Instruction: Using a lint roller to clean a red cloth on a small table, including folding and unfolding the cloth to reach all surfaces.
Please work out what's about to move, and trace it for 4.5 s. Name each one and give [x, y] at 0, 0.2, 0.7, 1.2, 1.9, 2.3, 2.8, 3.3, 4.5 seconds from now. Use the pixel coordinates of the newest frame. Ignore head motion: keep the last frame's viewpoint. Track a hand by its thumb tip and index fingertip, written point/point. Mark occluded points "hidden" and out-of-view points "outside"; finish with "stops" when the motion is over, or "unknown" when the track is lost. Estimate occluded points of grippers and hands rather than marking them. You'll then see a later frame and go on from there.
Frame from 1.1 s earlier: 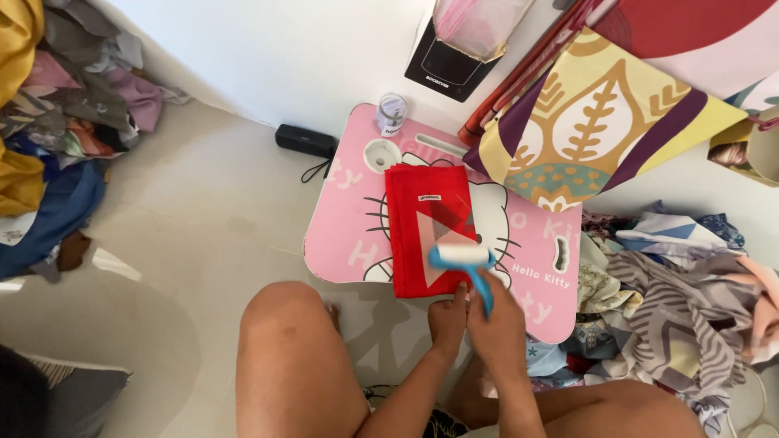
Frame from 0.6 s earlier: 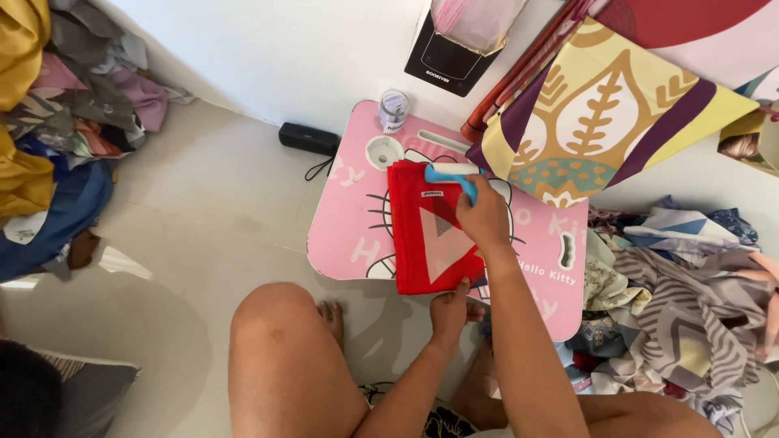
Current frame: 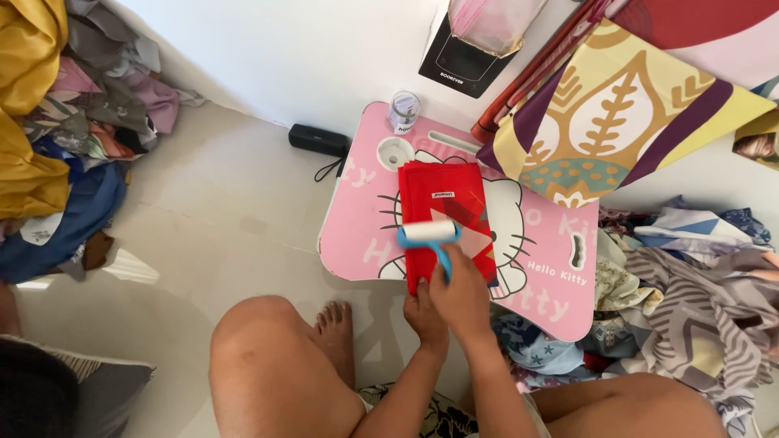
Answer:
blue-handled lint roller: [432, 240] [423, 181] [464, 263] [456, 174] [474, 182] [454, 243] [424, 184] [584, 194] outside
left hand: [422, 280]/[431, 287] [423, 280]/[433, 288] [459, 279]/[465, 302] [467, 278]/[472, 302] [478, 285]/[488, 312] [425, 279]/[439, 294] [421, 281]/[438, 296] [419, 281]/[438, 296] [483, 277]/[470, 297]
right hand: [437, 267]/[438, 246] [427, 207]/[428, 190] [471, 289]/[473, 268] [468, 192]/[467, 182] [484, 201]/[484, 188] [466, 272]/[466, 248] [427, 209]/[430, 192] [593, 240]/[605, 214] outside

